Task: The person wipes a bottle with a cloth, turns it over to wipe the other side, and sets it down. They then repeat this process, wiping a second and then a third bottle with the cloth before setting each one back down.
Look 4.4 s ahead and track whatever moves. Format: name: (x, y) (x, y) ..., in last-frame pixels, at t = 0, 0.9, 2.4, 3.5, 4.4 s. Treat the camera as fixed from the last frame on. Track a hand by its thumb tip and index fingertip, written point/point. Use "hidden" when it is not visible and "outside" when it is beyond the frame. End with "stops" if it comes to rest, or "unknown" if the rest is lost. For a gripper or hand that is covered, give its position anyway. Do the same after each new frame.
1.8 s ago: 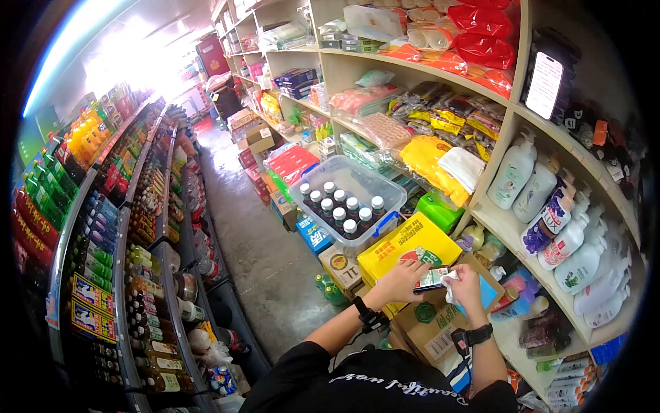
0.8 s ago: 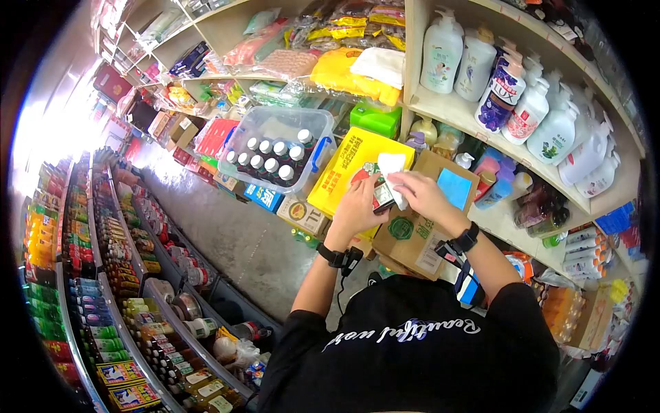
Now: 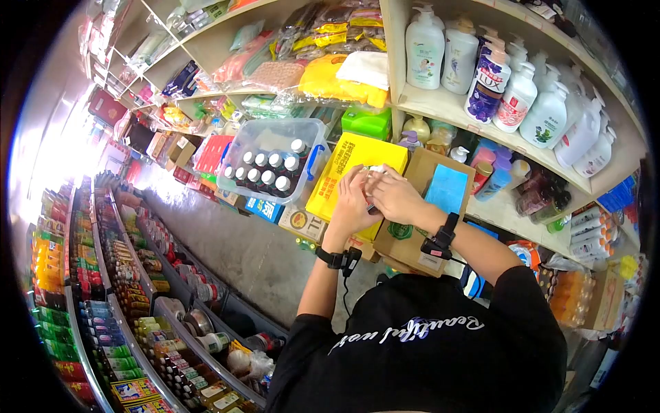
dark red drink bottle with red and white label: (375, 198) (388, 197) (388, 204) (387, 200) (388, 213)
white wiping cloth: (377, 171) (429, 149) (410, 205) (405, 208) (421, 222)
left hand: (381, 207)/(366, 171) (386, 213)/(364, 185) (391, 215)/(369, 195) (388, 213)/(368, 191) (386, 229)/(379, 198)
right hand: (373, 200)/(369, 186) (437, 145)/(434, 148) (405, 202)/(408, 193) (404, 203)/(407, 193) (403, 232)/(399, 227)

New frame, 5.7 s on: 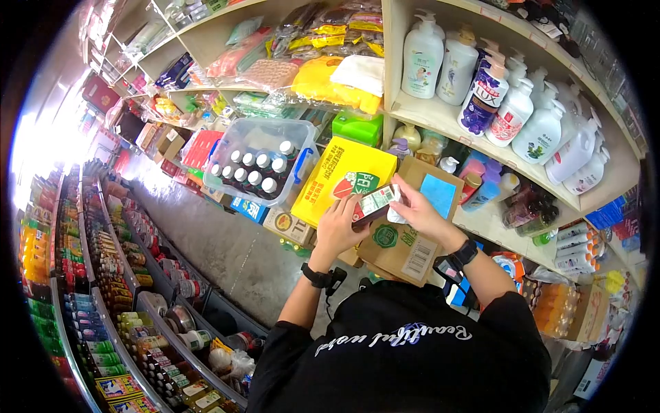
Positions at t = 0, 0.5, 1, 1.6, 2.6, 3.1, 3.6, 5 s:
dark red drink bottle with red and white label: (373, 203) (371, 207) (375, 209) (374, 206) (357, 209) (350, 213) (346, 218) (366, 204)
white wiping cloth: (397, 211) (388, 195) (395, 201) (398, 199) (381, 186) (369, 194) (362, 208) (366, 207)
left hand: (366, 223)/(361, 195) (368, 223)/(362, 195) (370, 224)/(363, 195) (369, 223)/(359, 195) (353, 227)/(340, 212) (351, 227)/(338, 214) (351, 226)/(345, 201) (351, 225)/(346, 201)
right hand: (389, 204)/(389, 177) (388, 189)/(405, 165) (392, 199)/(395, 197) (388, 199)/(397, 192) (372, 211)/(372, 187) (365, 227)/(359, 201) (361, 217)/(352, 193) (392, 76)/(396, 40)

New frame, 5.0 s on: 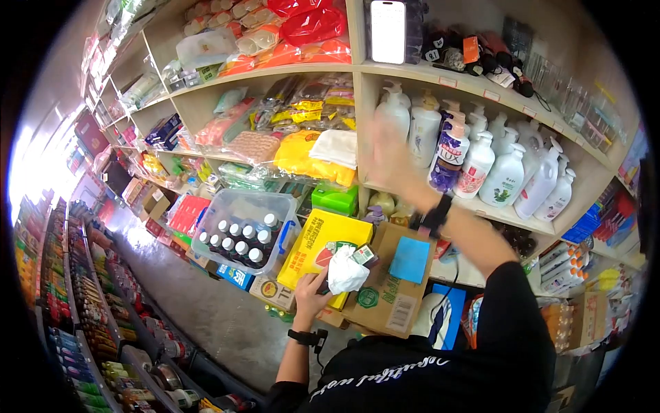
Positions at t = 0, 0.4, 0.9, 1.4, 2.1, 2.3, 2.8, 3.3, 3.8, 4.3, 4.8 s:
white wiping cloth: (346, 272) (338, 283) (356, 275) (334, 287) (353, 269) (356, 269) (357, 269) (356, 270) (356, 270) (343, 260) (339, 257)
right hand: (363, 154)/(366, 121) (331, 274)/(341, 269) (345, 254)/(359, 262) (327, 283)/(329, 274) (345, 250)/(356, 255) (347, 251)/(359, 257) (350, 246)/(363, 255) (346, 257)/(355, 257) (343, 251)/(356, 257) (339, 254)/(350, 257) (336, 253)/(346, 256)

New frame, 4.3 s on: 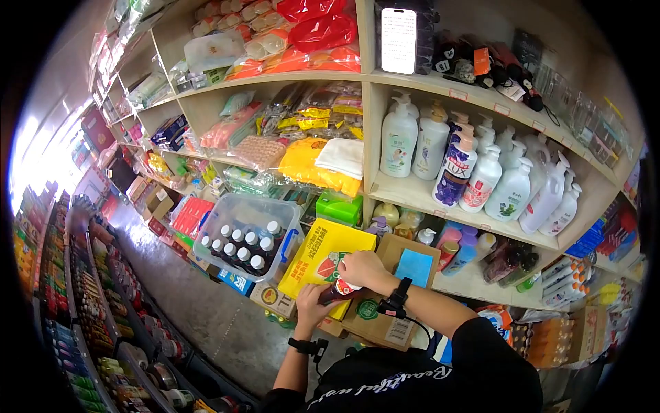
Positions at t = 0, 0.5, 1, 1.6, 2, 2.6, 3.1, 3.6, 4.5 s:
white wiping cloth: (345, 271) (342, 268) (337, 294) (359, 283) (366, 278) (361, 282) (336, 270) (355, 232) (400, 132)
right hand: (341, 266)/(352, 269) (338, 264)/(349, 267) (325, 278)/(335, 277) (348, 264)/(360, 268) (358, 259)/(369, 265) (355, 261)/(366, 268) (329, 265)/(339, 270) (324, 284)/(329, 281) (396, 137)/(396, 121)

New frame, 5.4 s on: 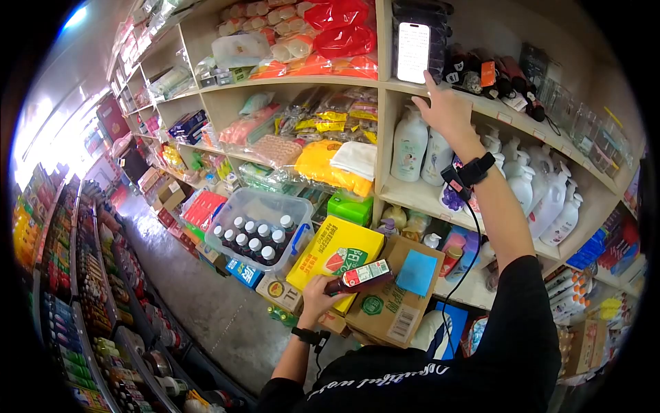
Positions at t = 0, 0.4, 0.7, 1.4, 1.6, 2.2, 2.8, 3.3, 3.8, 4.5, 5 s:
white wiping cloth: (423, 113) (428, 104) (384, 201) (378, 259) (382, 265) (375, 270) (371, 268) (373, 278) (377, 265) (379, 268) hidden
right hand: (416, 100)/(426, 72) (422, 110)/(432, 72) (385, 207)/(381, 177) (371, 257)/(375, 252) (374, 252)/(379, 252) (372, 264)/(376, 261) (374, 286)/(377, 275) (364, 262)/(373, 264) (375, 253)/(385, 263) (376, 250)/(385, 255) (377, 255)/(382, 254)

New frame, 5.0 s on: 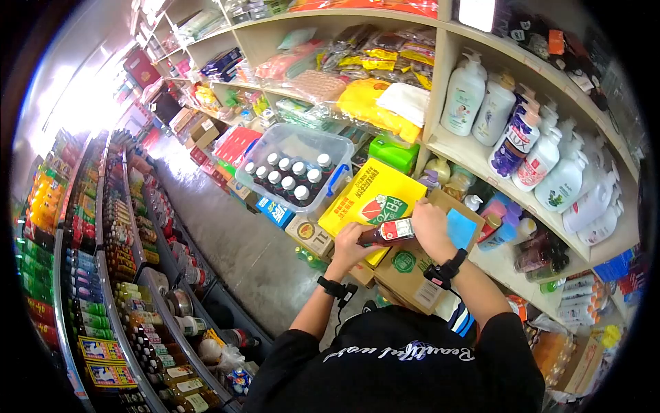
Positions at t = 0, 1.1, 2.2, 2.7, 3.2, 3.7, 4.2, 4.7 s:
white wiping cloth: hidden (407, 219) (414, 215) (399, 219) (393, 237) (387, 235) (391, 235) (393, 237)
right hand: (418, 208)/(422, 208) (393, 233)/(402, 217) (397, 225)/(407, 217) (390, 249)/(391, 219) (390, 220)/(398, 220) (388, 221)/(396, 221) (389, 219)/(398, 216) (393, 219)/(400, 219)

